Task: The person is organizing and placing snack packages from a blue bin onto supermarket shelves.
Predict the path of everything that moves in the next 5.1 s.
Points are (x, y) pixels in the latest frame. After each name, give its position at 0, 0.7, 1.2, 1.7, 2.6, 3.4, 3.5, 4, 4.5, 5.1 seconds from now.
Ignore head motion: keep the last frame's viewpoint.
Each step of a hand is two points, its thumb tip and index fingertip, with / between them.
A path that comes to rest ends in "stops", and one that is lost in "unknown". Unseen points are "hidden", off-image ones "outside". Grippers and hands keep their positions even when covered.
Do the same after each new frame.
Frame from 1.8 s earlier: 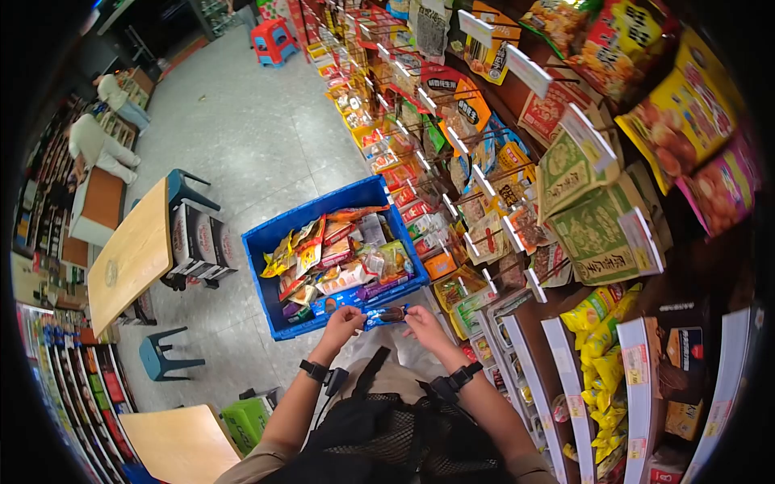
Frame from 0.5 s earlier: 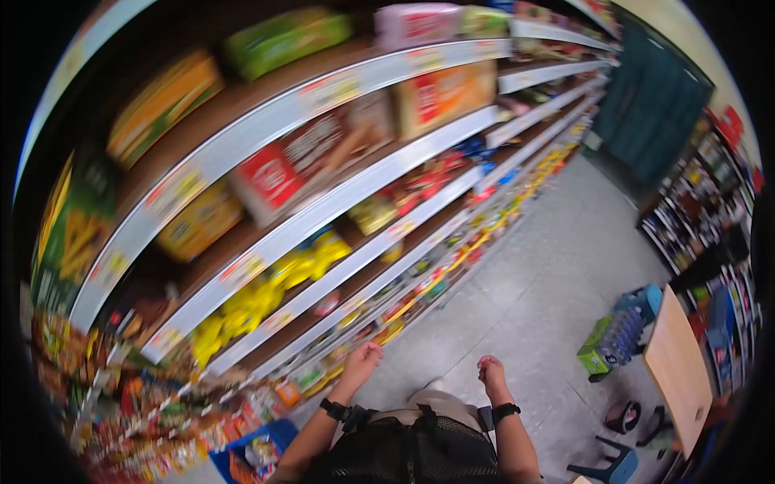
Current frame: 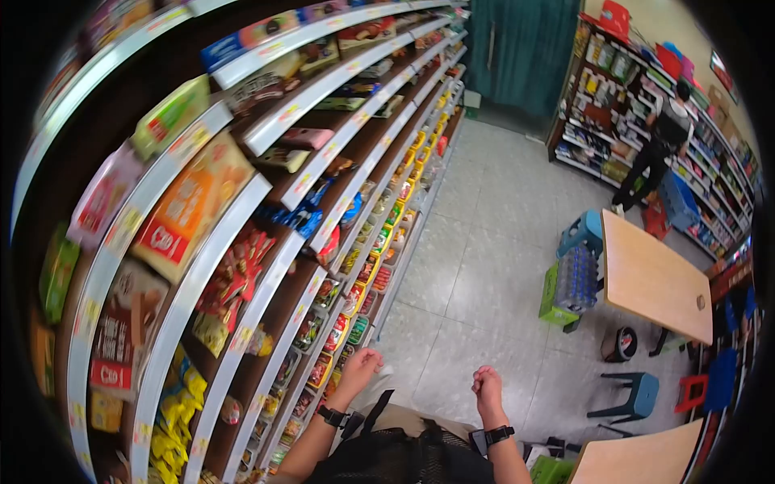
tan and green jerky packet: hidden hidden hidden hidden hidden hidden hidden (457, 78) (471, 69) (501, 95)
left hand: (377, 356)/(380, 358) (436, 174)/(438, 176) (484, 137)/(485, 139) (506, 100)/(508, 100) (477, 66)/(477, 66) (460, 71)/(453, 75) (458, 75)/(452, 79) (461, 78)/(454, 79) (479, 70)/(471, 68) (508, 99)/(507, 102)
right hand: (479, 377)/(480, 372) (537, 208)/(539, 208) (553, 194)/(555, 193) (567, 126)/(569, 126) (515, 80)/(515, 79) (460, 74)/(458, 74) (457, 76)/(454, 77) (457, 76)/(455, 76) (475, 69)/(475, 69) (491, 86)/(493, 88)

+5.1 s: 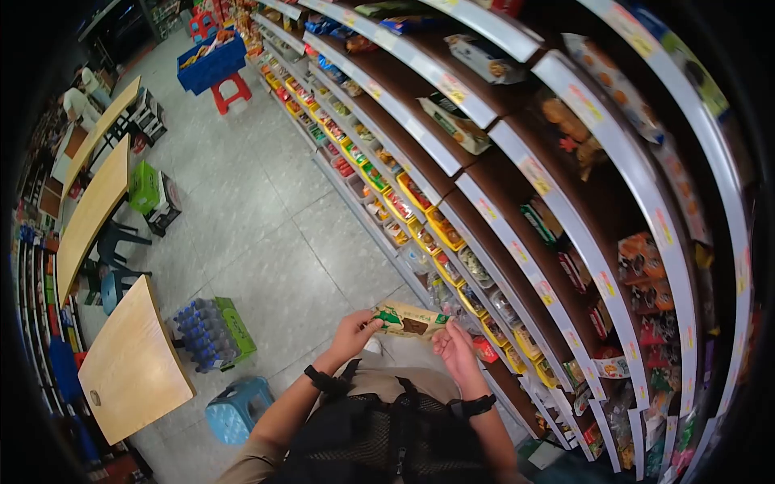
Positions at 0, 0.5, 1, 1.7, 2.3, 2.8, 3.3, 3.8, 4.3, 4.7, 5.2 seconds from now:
tan and green jerky packet: (409, 321) (328, 224) (255, 181) (242, 90) (220, 53) (219, 38) stops
left hand: (382, 325)/(382, 322) (289, 187)/(291, 195) (215, 136)/(221, 139) (203, 56)/(203, 60) (198, 27)/(197, 29) (203, 13)/(203, 15) (200, 16)/(200, 17) (202, 29)/(203, 29) (180, 36)/(181, 37) (161, 40)/(161, 42) (161, 34)/(163, 34)
right hand: (452, 322)/(444, 324) (343, 175)/(344, 177) (263, 118)/(262, 122) (233, 47)/(234, 50) (219, 18)/(219, 21) (218, 9)/(219, 11) (208, 8)/(210, 9) (201, 17)/(201, 18) (170, 40)/(171, 40) (152, 57)/(151, 55) (165, 44)/(164, 44)

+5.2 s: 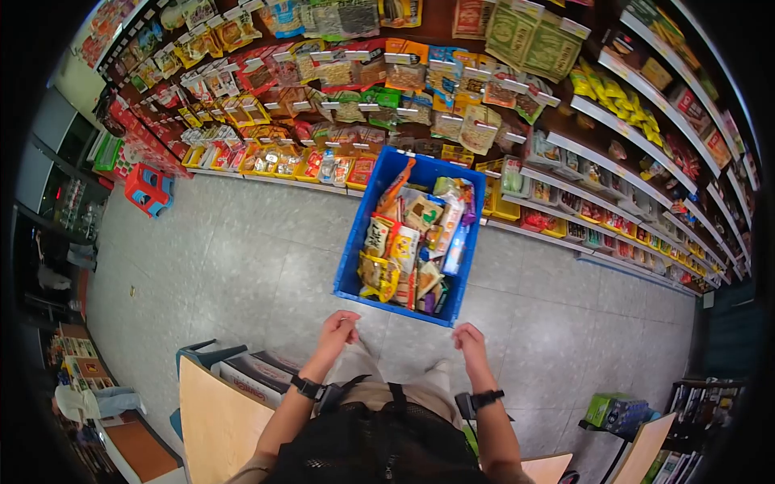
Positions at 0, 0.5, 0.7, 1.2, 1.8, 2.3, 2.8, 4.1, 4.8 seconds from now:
yellow snack pouch: (379, 277) (377, 273) (354, 239) (186, 180) (148, 176) (133, 153) (140, 130) (158, 71) (154, 72)
left hand: (351, 322)/(357, 318) (187, 274)/(192, 273) (185, 259)/(190, 259) (148, 182)/(148, 178) (130, 166)/(133, 168) (113, 153)/(115, 156) (121, 127)/(124, 126) (143, 71)/(145, 70) (142, 73)/(144, 71)
right hand: (459, 334)/(455, 334) (361, 274)/(366, 276) (304, 221)/(307, 214) (164, 158)/(167, 156) (124, 148)/(124, 151) (109, 146)/(113, 144) (124, 124)/(128, 122) (147, 70)/(150, 69) (146, 70)/(150, 67)

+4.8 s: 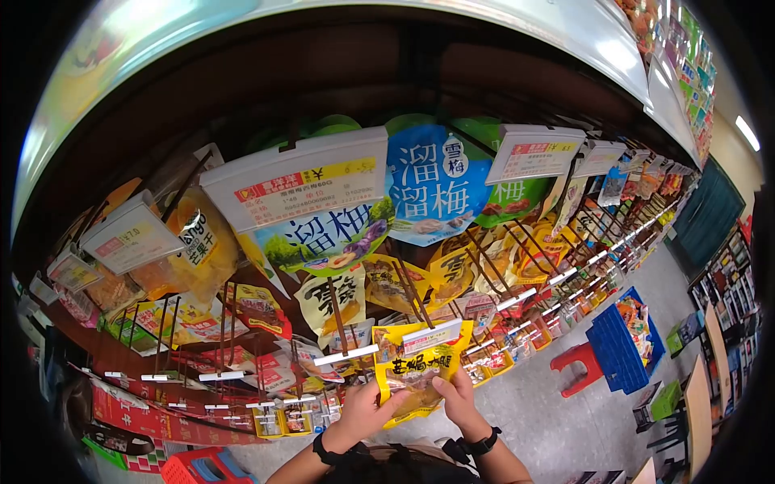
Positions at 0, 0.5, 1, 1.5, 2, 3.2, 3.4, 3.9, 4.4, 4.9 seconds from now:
yellow snack pouch: (419, 369) (419, 365) (415, 360) (400, 316) (415, 286) hidden hidden hidden hidden hidden
orange snack pouch: (621, 313) (621, 313) (621, 313) (621, 313) (621, 313) (621, 313) (621, 313) (621, 313) (618, 317) (639, 309)
left hand: (407, 396)/(399, 385) (407, 387)/(399, 381) (403, 381)/(396, 373) (392, 356)/(391, 358) (422, 349)/(403, 339) (626, 292)/(626, 293) (640, 272)/(640, 274) (638, 263)/(637, 265) (643, 274)/(641, 275) (641, 294)/(640, 293)
right hand: (433, 381)/(429, 363) (435, 370)/(432, 353) (429, 366)/(428, 345) (418, 333)/(420, 318) (534, 365)/(530, 356) (648, 339)/(649, 336) (659, 313)/(660, 310) (655, 297)/(655, 295) (639, 298)/(640, 299) (656, 293)/(656, 294)

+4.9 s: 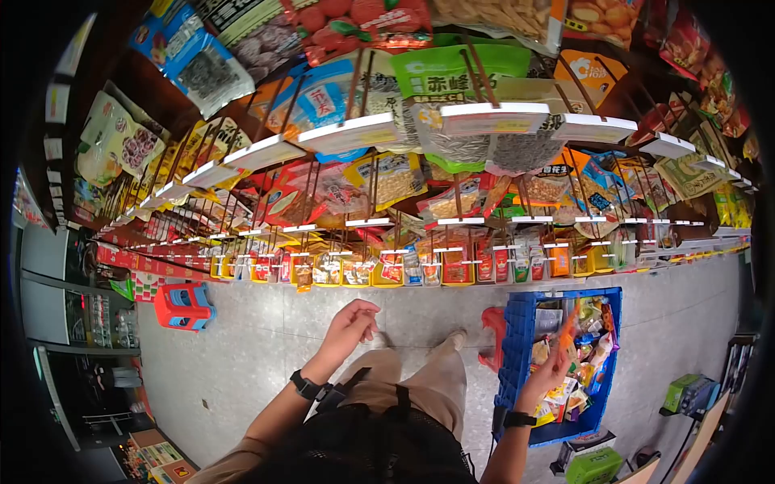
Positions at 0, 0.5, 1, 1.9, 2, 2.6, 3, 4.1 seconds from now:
orange snack pouch: (566, 335) (325, 334) (320, 288) (340, 268) (343, 263) (342, 263) (343, 264) hidden
left hand: (368, 316)/(377, 312) (284, 326)/(290, 307) (291, 285)/(299, 284) (319, 256)/(321, 260) (320, 257)/(323, 258) (315, 253)/(319, 254) (316, 251)/(320, 251) (307, 281)/(314, 287)
right hand: (557, 349)/(558, 348) (323, 339)/(327, 335) (317, 282)/(321, 281) (349, 254)/(350, 256) (349, 254)/(350, 255) (352, 250)/(353, 253) (356, 247)/(356, 250) (392, 298)/(390, 294)

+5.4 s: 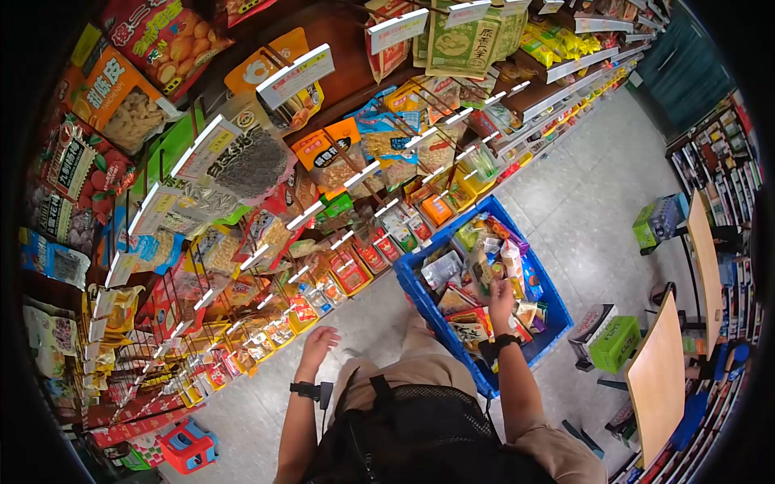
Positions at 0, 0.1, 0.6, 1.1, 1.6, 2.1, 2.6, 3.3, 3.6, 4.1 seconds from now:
tan and green jerky packet: (482, 271) (482, 271) (411, 374) (497, 442) (618, 400) (669, 318) (699, 216) (681, 174) (678, 165) (658, 157)
left hand: (330, 331)/(336, 331) (332, 329)/(339, 328) (391, 365)/(407, 361) (491, 440)/(490, 435) (614, 413)/(611, 409) (672, 318)/(669, 311) (702, 212)/(700, 210) (600, 266)/(588, 245) (590, 267)/(589, 253) (581, 280)/(576, 281)
right hand: (493, 282)/(496, 287) (491, 284)/(490, 288) (426, 406)/(431, 403) (513, 437)/(510, 423) (636, 414)/(631, 410) (683, 322)/(678, 318) (706, 217)/(703, 216) (687, 174)/(684, 175) (683, 165)/(680, 165) (663, 153)/(660, 153)

